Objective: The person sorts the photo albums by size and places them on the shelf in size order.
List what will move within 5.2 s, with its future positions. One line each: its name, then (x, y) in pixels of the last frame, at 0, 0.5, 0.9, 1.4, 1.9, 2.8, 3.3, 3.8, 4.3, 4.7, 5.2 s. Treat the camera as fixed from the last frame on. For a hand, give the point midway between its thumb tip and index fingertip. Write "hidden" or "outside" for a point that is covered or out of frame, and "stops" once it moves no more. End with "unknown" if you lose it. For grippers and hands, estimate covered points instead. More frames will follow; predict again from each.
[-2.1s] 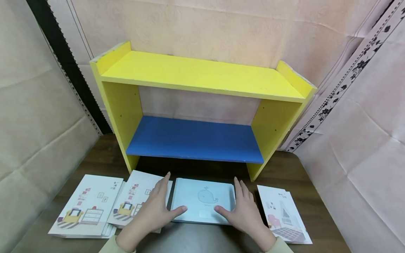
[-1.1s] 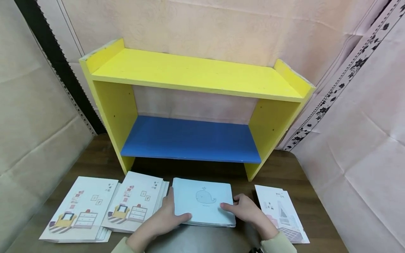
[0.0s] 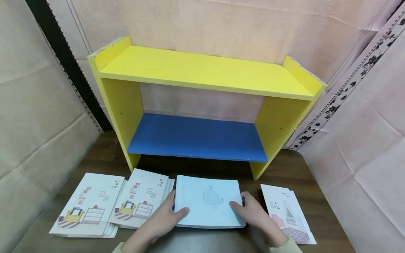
stack of light blue whale albums: (209, 201) (206, 191) (202, 184) (210, 159) (220, 121) (213, 97) (214, 80) (212, 73) (211, 69) stops
left hand: (182, 196) (176, 185) (169, 176) (175, 166) (175, 134) (168, 113) (170, 87) (172, 76) (172, 73) (171, 73) (171, 113)
right hand: (233, 200) (231, 187) (228, 188) (244, 166) (257, 138) (261, 120) (262, 92) (256, 88) (257, 86) (257, 86) (237, 121)

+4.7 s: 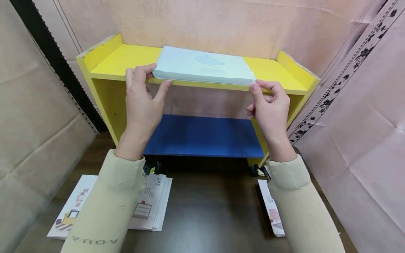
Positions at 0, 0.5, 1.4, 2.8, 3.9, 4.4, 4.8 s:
stack of white albums with yellow armchair cover: (144, 200) (144, 200) (144, 200) (153, 201) (166, 198) (176, 194) (174, 184)
left hand: (163, 73) (165, 114) (144, 177) (146, 191) (155, 187) (164, 186) (156, 178)
right hand: (251, 84) (232, 120) (180, 191) (176, 201) (181, 200) (189, 192) (188, 191)

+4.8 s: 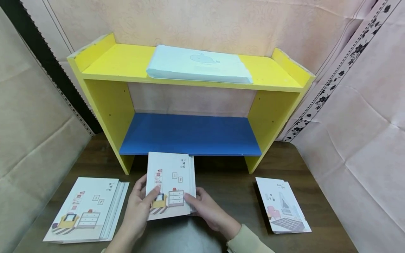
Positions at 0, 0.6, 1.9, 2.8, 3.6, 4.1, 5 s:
stack of white albums with yellow armchair cover: (170, 185) (169, 184) (166, 158) (148, 145) (145, 135) stops
left hand: (153, 179) (151, 178) (152, 172) (133, 159) (132, 149) (134, 150) (163, 172)
right hand: (186, 191) (180, 194) (180, 173) (161, 163) (157, 155) (155, 152) (199, 172)

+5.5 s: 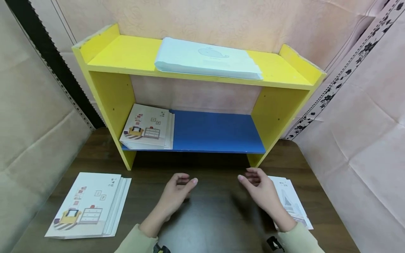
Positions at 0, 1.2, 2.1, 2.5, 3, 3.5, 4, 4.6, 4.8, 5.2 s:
stack of white albums with pink armchair cover: (288, 202) (280, 203) (273, 204) (271, 206) (263, 206) (249, 197) (231, 184) (216, 178) (208, 171) (203, 166)
left hand: (191, 178) (256, 202) (259, 208) (256, 210) (249, 212) (234, 203) (215, 181) (200, 171) (193, 166) (190, 165)
right hand: (241, 174) (280, 183) (277, 188) (277, 189) (270, 187) (256, 178) (243, 168) (230, 179) (224, 184) (219, 186)

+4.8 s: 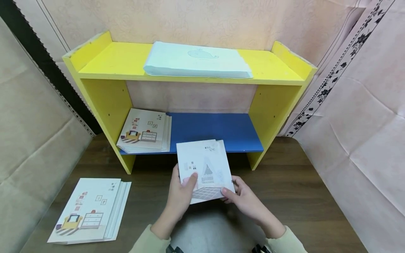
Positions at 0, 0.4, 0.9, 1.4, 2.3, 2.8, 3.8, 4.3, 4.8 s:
stack of white albums with pink armchair cover: (204, 171) (199, 167) (196, 159) (191, 150) (186, 140) (185, 135) (184, 130) stops
left hand: (190, 167) (187, 166) (187, 170) (178, 164) (172, 156) (172, 153) (172, 152) (155, 170) (130, 183)
right hand: (222, 184) (216, 186) (212, 178) (207, 169) (201, 157) (200, 153) (198, 155) (181, 174) (160, 190)

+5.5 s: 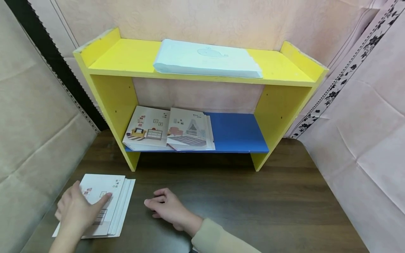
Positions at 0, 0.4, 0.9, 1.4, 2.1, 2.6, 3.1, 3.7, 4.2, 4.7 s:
stack of white albums with yellow armchair cover: (96, 206) (99, 205) (111, 206) (122, 206) (144, 206) (148, 203) (157, 192) (178, 173) (189, 168) (201, 149)
left hand: (92, 187) (90, 191) (98, 195) (107, 196) (127, 195) (131, 189) (139, 180) (165, 179) (175, 172) (187, 154)
right hand: (148, 197) (141, 198) (139, 197) (143, 199) (157, 190) (160, 190) (169, 181) (193, 164) (203, 164) (210, 168)

